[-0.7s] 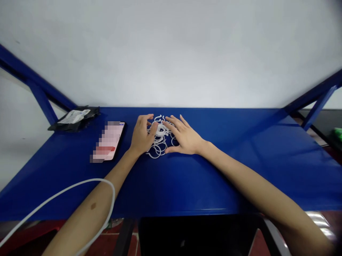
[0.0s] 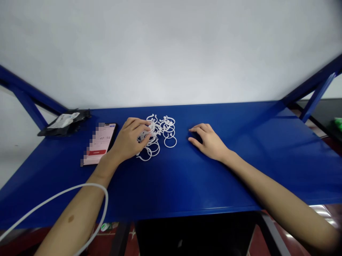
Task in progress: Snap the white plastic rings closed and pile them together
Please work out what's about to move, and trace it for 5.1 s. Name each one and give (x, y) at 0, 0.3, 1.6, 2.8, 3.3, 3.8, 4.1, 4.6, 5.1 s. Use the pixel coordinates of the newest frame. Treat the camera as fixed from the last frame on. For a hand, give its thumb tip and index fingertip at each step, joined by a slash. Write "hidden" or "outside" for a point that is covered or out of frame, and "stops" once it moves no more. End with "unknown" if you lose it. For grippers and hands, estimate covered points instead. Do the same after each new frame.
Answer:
white plastic ring: (170, 142) (170, 142) (183, 144) (185, 147) (210, 129) (215, 128) (219, 127) stops
white plastic ring: hidden hidden hidden hidden (171, 142) (181, 144) (185, 147) stops
left hand: (150, 134)/(151, 132) (149, 131)/(149, 131) (179, 142)/(179, 139) (180, 148)/(183, 143) (174, 147)/(171, 146) (181, 151)/(179, 152) (184, 155)/(185, 157) (180, 147)/(180, 144) (182, 149)/(184, 148)
right hand: (190, 138)/(189, 131) (188, 141)/(186, 134) (189, 145)/(186, 142) (189, 148)/(188, 148) (211, 124)/(212, 125) (205, 128)/(205, 123) (187, 149)/(188, 146) (188, 150)/(189, 149) (188, 152)/(185, 151)

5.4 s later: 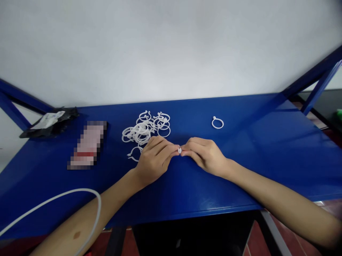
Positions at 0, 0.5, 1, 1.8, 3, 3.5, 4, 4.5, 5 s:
white plastic ring: (180, 151) (180, 152) (210, 121) stops
white plastic ring: (164, 132) (164, 132) (164, 132) (181, 143) (179, 151) (191, 138) (217, 117) (216, 119) (215, 121)
white plastic ring: hidden hidden hidden hidden hidden hidden hidden (171, 143) (178, 143)
left hand: (176, 149)/(179, 151) (177, 150)/(180, 154) (166, 138)/(167, 135) (176, 150)/(179, 152) (176, 148)/(177, 155) (163, 134)/(161, 130) (151, 129)/(148, 131) (171, 142)/(170, 142) (175, 148)/(177, 149)
right hand: (183, 153)/(181, 154) (182, 155)/(182, 156) (210, 115)/(210, 118) (186, 140)/(182, 137) (182, 154)/(182, 155) (192, 135)/(190, 135) (218, 112)/(219, 113) (200, 125)/(199, 122) (187, 143)/(186, 142)

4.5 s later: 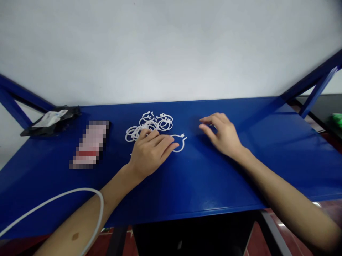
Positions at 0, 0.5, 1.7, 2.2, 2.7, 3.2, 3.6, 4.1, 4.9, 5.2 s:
white plastic ring: (177, 143) (184, 143) (184, 151) (183, 147) (220, 116) (211, 126) stops
white plastic ring: hidden hidden hidden hidden hidden (154, 130) (178, 141) (187, 150) (185, 150) (197, 131)
left hand: (175, 142)/(173, 142) (179, 148)/(181, 150) (180, 150)/(182, 154) (177, 146)/(178, 146) (159, 130)/(159, 126) (159, 125)/(161, 122) (175, 143)/(184, 138) (182, 148)/(181, 142) (179, 150)/(183, 154) (177, 142)/(177, 134)
right hand: (203, 126)/(202, 123) (190, 144)/(189, 142) (187, 154)/(185, 154) (186, 150)/(185, 149) (222, 112)/(221, 113) (223, 110)/(222, 113) (192, 142)/(188, 134) (187, 149)/(188, 149) (188, 155)/(189, 158) (200, 129)/(199, 129)

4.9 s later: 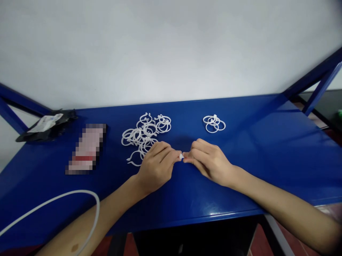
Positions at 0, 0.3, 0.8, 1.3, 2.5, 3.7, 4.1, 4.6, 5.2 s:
white plastic ring: (182, 156) (194, 136) (217, 118) (216, 117) (216, 117) (216, 117) (216, 117) (216, 117) hidden
white plastic ring: hidden hidden hidden (166, 130) (181, 147) (189, 150) (182, 152) (185, 153) (220, 120)
left hand: (178, 154)/(182, 158) (175, 145)/(175, 136) (166, 138)/(165, 135) (166, 138)/(166, 138) (178, 153)/(184, 152) (166, 144)/(176, 138) (179, 149)/(178, 150) (180, 152)/(179, 150) (173, 149)/(171, 149)
right hand: (186, 159)/(187, 162) (199, 130)/(198, 131) (219, 113)/(219, 117) (222, 111)/(222, 115) (184, 145)/(184, 150) (187, 143)/(185, 142) (185, 152)/(183, 151) (188, 152)/(185, 151) (219, 114)/(220, 116)

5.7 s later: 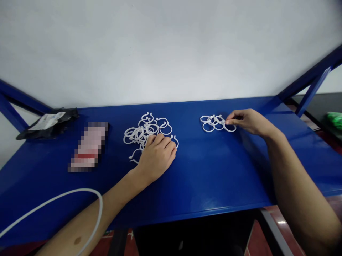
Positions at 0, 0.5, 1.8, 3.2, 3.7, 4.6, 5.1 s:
white plastic ring: (230, 127) (223, 132) stops
white plastic ring: (172, 144) (174, 144) (183, 148) (216, 125) (215, 128) stops
white plastic ring: (166, 129) (166, 129) (166, 129) (172, 136) (181, 142) (184, 150) (190, 144)
left hand: (175, 147)/(173, 149) (177, 148)/(175, 151) (180, 147)/(181, 148) (173, 143)/(173, 145) (180, 153)/(183, 153) (180, 149)/(182, 150) (179, 147)/(178, 140)
right hand: (224, 121)/(226, 123) (221, 118)/(222, 118) (188, 151)/(185, 151) (214, 119)/(214, 120) (187, 145)/(186, 144) (189, 152)/(186, 153) (195, 142)/(191, 141)

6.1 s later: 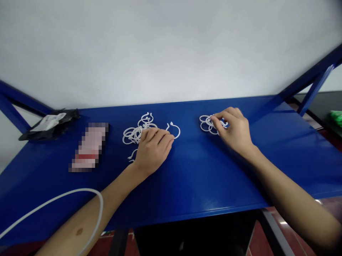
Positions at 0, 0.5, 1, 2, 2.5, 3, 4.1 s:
white plastic ring: (173, 131) (186, 143) (185, 148) (217, 110) (213, 117) hidden (215, 115)
white plastic ring: hidden hidden hidden hidden (154, 131) (160, 131) (182, 144)
left hand: (172, 139)/(173, 139) (181, 152)/(186, 153) (180, 148)/(181, 147) (161, 136)/(158, 130) (160, 137)/(159, 137) (162, 135)/(162, 137) (178, 147)/(180, 141)
right hand: (212, 118)/(211, 121) (190, 142)/(189, 140) (190, 150)/(190, 150) (216, 115)/(215, 114) (216, 115)/(213, 115) (213, 118)/(209, 118) (188, 148)/(184, 146)

